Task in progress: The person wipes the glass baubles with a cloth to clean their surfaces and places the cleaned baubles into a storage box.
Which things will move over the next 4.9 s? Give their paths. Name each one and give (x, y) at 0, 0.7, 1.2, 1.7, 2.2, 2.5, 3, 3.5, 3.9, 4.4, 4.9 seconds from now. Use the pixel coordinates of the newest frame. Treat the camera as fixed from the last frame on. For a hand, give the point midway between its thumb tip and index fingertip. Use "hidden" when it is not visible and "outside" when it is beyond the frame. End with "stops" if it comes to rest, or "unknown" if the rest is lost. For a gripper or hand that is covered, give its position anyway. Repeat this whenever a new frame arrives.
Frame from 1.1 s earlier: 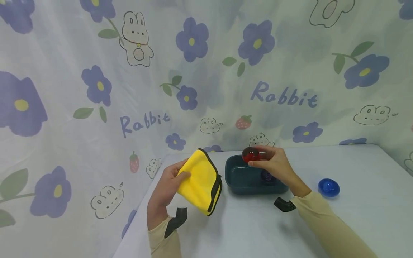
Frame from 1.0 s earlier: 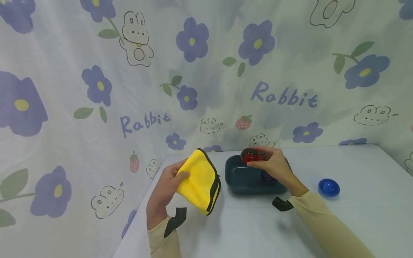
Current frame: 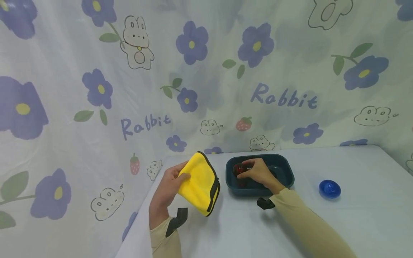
yellow cloth with dark trim: (200, 183) (201, 183) (202, 183) (202, 183) (202, 183) (201, 183) (203, 183) (205, 184) (207, 183) (214, 181) (222, 178)
amber-red glass bauble: (241, 171) (241, 173) (252, 177) stops
blue glass bauble: (330, 189) (330, 189) (330, 189) (330, 189) (330, 189) (330, 189) (330, 188) (329, 189) (324, 189) (306, 182) (283, 173)
left hand: (183, 168) (185, 168) (187, 168) (188, 168) (187, 168) (188, 168) (190, 168) (192, 168) (194, 168) (201, 166) (209, 165)
right hand: (233, 171) (233, 173) (239, 158) (286, 156) (322, 172) (328, 183) (328, 191) (325, 192) (320, 192) (302, 183) (278, 174)

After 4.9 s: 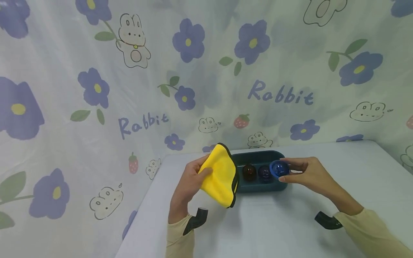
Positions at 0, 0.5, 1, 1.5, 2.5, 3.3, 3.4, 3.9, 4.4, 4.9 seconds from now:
yellow cloth with dark trim: (219, 175) (232, 172) (240, 173) (245, 169) (246, 184) (243, 180) (242, 180) (241, 178) (239, 178) (239, 185)
blue glass bauble: (279, 169) (260, 166) (255, 165) (254, 170) (253, 166) (254, 163) (255, 163) (255, 166) (251, 173) (249, 173)
left hand: (207, 162) (221, 161) (234, 165) (239, 166) (237, 172) (236, 170) (235, 169) stops
right hand: (275, 170) (255, 166) (250, 167) (247, 173) (248, 168) (250, 164) (250, 164) (249, 168) (244, 176) (244, 176)

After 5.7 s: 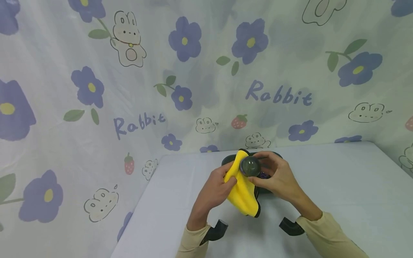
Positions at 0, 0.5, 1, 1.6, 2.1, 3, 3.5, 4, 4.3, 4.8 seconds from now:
blue glass bauble: (250, 167) (252, 164) (252, 167) (251, 172) (247, 177) (252, 167) (253, 165) (253, 169) (250, 174) (245, 179)
right hand: (246, 169) (246, 166) (246, 168) (242, 175) (239, 179) (245, 169) (247, 167) (246, 171) (243, 176) (237, 182)

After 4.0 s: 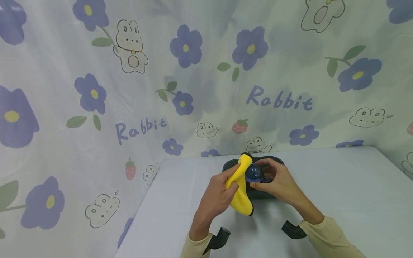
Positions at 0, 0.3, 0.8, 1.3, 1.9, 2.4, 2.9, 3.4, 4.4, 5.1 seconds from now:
blue glass bauble: (254, 174) (251, 179) (246, 184) (246, 181) (247, 178) (250, 175) (251, 172) (251, 172) (247, 182) (250, 177)
right hand: (247, 176) (244, 181) (238, 187) (240, 183) (241, 179) (244, 177) (245, 174) (245, 174) (240, 185) (244, 178)

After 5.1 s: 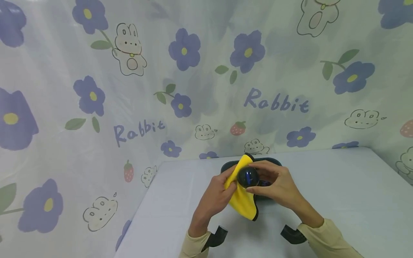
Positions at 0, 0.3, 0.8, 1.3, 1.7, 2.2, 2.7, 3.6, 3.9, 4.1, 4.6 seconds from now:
blue glass bauble: (248, 178) (250, 173) (253, 170) (253, 172) (252, 176) (247, 183) (248, 178) (254, 170) (254, 171) (253, 175) (247, 183)
right hand: (242, 179) (245, 175) (248, 171) (246, 174) (245, 180) (241, 186) (243, 180) (249, 171) (247, 174) (245, 178) (239, 187)

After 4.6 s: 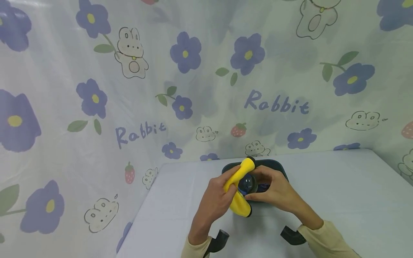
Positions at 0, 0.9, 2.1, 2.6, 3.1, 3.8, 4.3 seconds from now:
blue glass bauble: (248, 184) (250, 179) (252, 176) (247, 184) (245, 186) (246, 179) (250, 173)
right hand: (240, 188) (245, 181) (245, 177) (239, 185) (238, 189) (242, 181) (246, 175)

